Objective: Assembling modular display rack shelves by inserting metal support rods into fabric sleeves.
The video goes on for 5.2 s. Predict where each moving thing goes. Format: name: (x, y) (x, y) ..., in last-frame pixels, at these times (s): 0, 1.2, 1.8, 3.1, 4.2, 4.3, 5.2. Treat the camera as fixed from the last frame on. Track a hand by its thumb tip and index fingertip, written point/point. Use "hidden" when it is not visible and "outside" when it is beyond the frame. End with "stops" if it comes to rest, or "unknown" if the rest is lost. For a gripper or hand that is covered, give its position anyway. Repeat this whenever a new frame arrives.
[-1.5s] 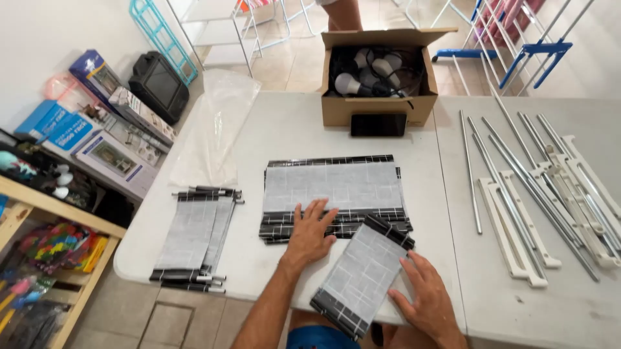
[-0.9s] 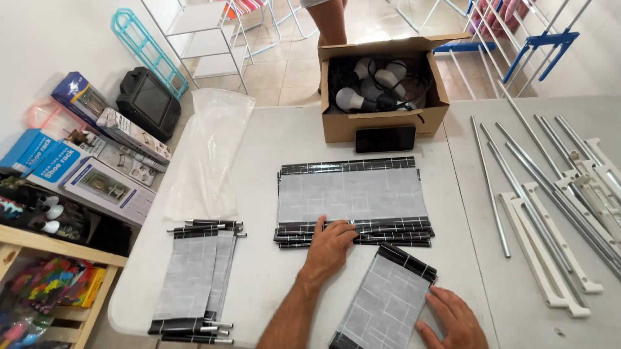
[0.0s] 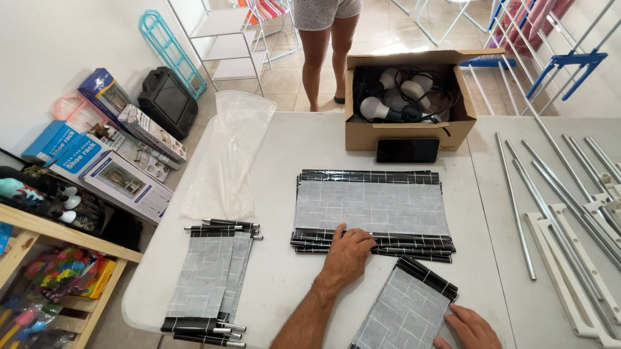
stack of small grey fabric panels: (408, 315) (409, 324) (418, 323) stops
short metal rod: hidden hidden hidden outside (599, 249) (599, 252) hidden
short metal rod: hidden hidden hidden outside (601, 257) (602, 261) hidden
left hand: (365, 251)/(375, 245) outside/(417, 326) (425, 347)/(423, 318) (428, 347)/(422, 319) (427, 347)/(420, 319) (426, 347)/(420, 319) (418, 346)/(412, 316)
right hand: (434, 337)/(447, 313) (435, 336)/(446, 315) (600, 276)/(613, 293) outside (602, 276)/(619, 280) (594, 280)/outside outside

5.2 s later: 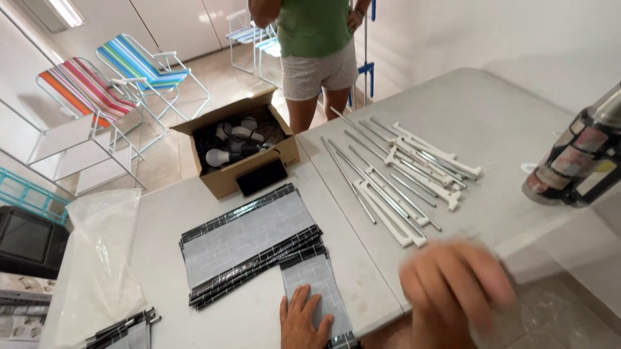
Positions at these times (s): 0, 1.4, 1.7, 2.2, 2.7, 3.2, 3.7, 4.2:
short metal rod: hidden (344, 258) (411, 217) (364, 248) (347, 244) (343, 238) (344, 241) (327, 249)
short metal rod: hidden (331, 264) (429, 219) (367, 248) (344, 239) (341, 234) (340, 236) (331, 238)
left hand: (330, 317)/(319, 297) (332, 312)/(322, 292) (327, 315)/(316, 296) (311, 256)/(308, 241) (312, 255)/(309, 243) (312, 256)/(309, 244) (310, 256)/(309, 244) (313, 253)/(318, 248)
right hand: (505, 286)/(511, 307) (343, 273)/(333, 280) (431, 216)/(424, 205) (364, 258)/(360, 256) (356, 246)/(352, 240) (351, 236)/(351, 236) (352, 240)/(351, 239) (339, 244)/(337, 241)

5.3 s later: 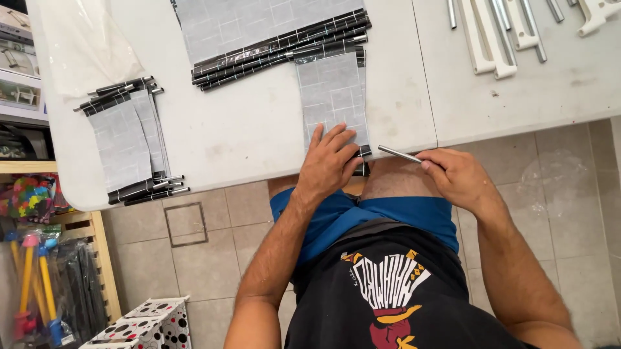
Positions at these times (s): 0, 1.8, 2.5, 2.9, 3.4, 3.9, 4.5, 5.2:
small grey fabric panel with black sleeves: (333, 103) (73, 90) (129, 139) stops
short metal rod: (409, 157) (76, 86) (150, 181) stops
short metal rod: outside outside outside outside outside outside (564, 100) (435, 140)
short metal rod: hidden hidden hidden hidden outside outside (585, 98) (463, 140)
left hand: (363, 159)/(356, 149) (37, 126)/(42, 131) (316, 148)/(315, 137) (312, 143)/(312, 133) (311, 142)/(309, 132) (309, 141)/(306, 130) (315, 152)/(311, 142) (353, 178)/(348, 165)
right hand: (422, 160)/(415, 154) (347, 152)/(344, 131) (506, 29)/(511, 13) outside outside outside (500, 137)/(490, 125) (438, 153)/(434, 154)

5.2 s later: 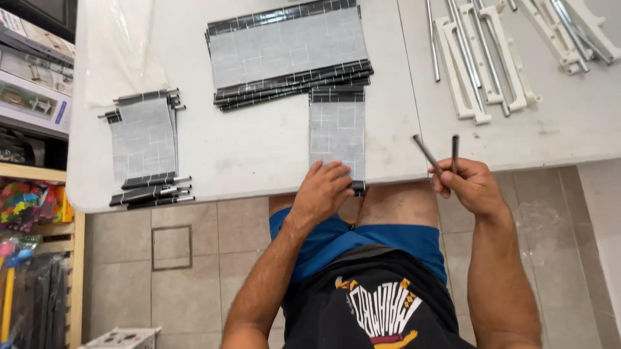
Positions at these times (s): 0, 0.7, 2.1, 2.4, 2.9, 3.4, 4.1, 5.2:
short metal rod: (430, 158) (395, 186) (345, 173) stops
short metal rod: (454, 160) (410, 187) (389, 89) (390, 93) (388, 89) (387, 84) (385, 78) (385, 88)
left hand: (354, 192)/(350, 179) (353, 182)/(350, 177) (348, 83)/(352, 72) (345, 89)/(350, 73) (348, 81)/(357, 72) (353, 85)/(356, 77) (341, 88)/(357, 66) (352, 83)/(360, 65)
right hand: (433, 170)/(428, 171) (414, 197)/(407, 191) (407, 91)/(400, 87) (407, 90)/(405, 98) (404, 95)/(401, 90) (405, 87)/(400, 80) (402, 71)/(398, 68) (400, 87)/(397, 85)

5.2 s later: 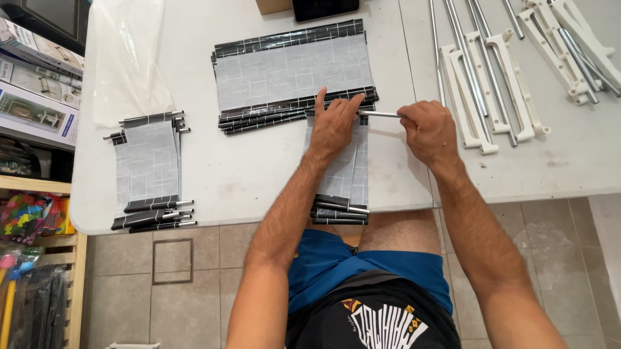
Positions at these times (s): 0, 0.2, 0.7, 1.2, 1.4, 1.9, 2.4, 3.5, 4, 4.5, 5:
small grey fabric panel with black sleeves: (342, 162) (341, 160) (343, 158) (344, 151) (341, 147) (317, 103) (107, 102) (140, 157) stops
short metal rod: (343, 206) (343, 206) (343, 206) (343, 206) (344, 200) (291, 96) hidden (165, 206) stops
short metal rod: (388, 114) (389, 113) (388, 108) (354, 99) (354, 102) (350, 103) (140, 101) (141, 119) stops
white plastic side bracket: (554, 55) (554, 55) (554, 55) (554, 55) (554, 55) hidden hidden (563, 45) (544, 56) (545, 82) (545, 82)
left hand: (354, 111)/(362, 93) (357, 112)/(369, 89) (369, 114)/(385, 85) (358, 119)/(364, 95) (330, 201)/(338, 184) (275, 107)/(280, 98) (47, 117)/(50, 99) (304, 179)/(308, 171) stops
right hand: (403, 116)/(399, 114) (405, 114)/(401, 111) (396, 104)/(396, 97) (421, 90)/(410, 77) (424, 110)/(416, 99) (407, 112)/(406, 105) (399, 117)/(397, 110) (577, 93)/(584, 80) (571, 103)/(569, 98) (581, 87)/(589, 76) (611, 90)/(593, 92)

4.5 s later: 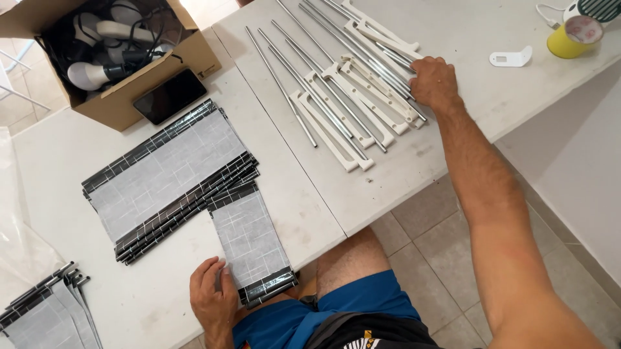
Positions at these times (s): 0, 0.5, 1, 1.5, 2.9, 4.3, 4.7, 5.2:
pair of short metal rods: (398, 59) (402, 62) (406, 67) (423, 54) (290, 166) (284, 169) (291, 166) (281, 175)
left hand: (224, 269)/(224, 262) (223, 268)/(223, 261) (221, 269)/(220, 261) (216, 266)/(216, 259) (224, 273)/(222, 265) (223, 273)/(222, 266) (216, 264)/(215, 262) (244, 197)/(241, 177)
right hand: (411, 80)/(413, 69) (432, 74)/(422, 80) (426, 84)/(429, 84) (439, 67)/(445, 55) (301, 182)/(298, 191) (295, 184)/(293, 192) (302, 182)/(298, 188) (296, 189)/(288, 190)

